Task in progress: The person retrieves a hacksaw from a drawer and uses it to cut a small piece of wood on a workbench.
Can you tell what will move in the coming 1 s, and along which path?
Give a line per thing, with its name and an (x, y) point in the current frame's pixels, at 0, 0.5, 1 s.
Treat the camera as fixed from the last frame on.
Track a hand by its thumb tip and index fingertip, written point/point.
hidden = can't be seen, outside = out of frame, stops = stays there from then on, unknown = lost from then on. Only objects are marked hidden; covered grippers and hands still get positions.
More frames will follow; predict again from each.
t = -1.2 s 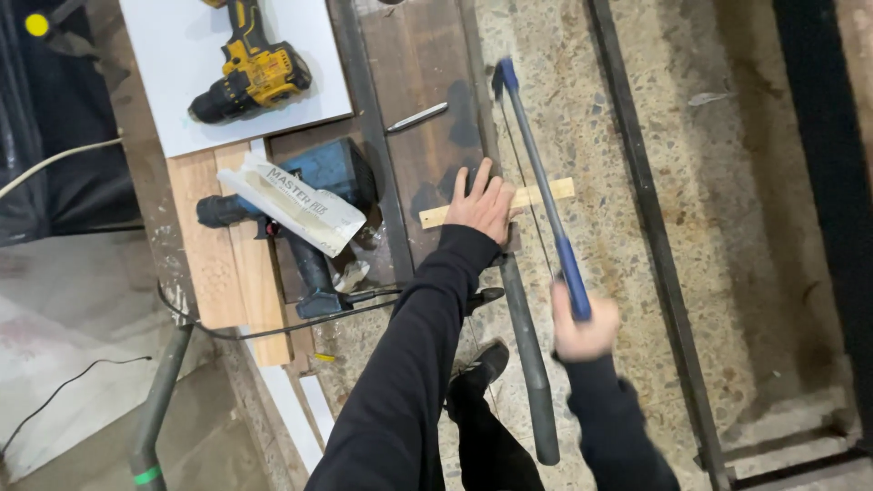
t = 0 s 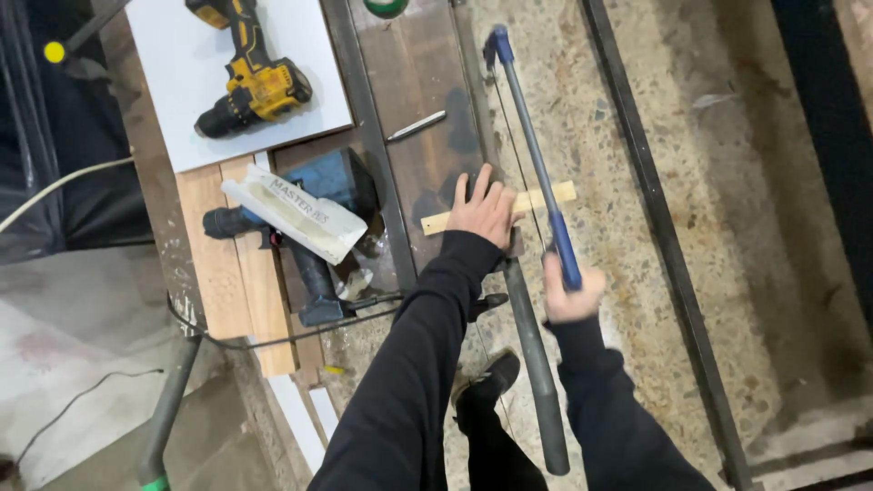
blue and gray hacksaw: (536, 158) (533, 150) (540, 185)
right hand: (553, 268)/(554, 294) (549, 258)/(552, 286) (558, 290)/(560, 312)

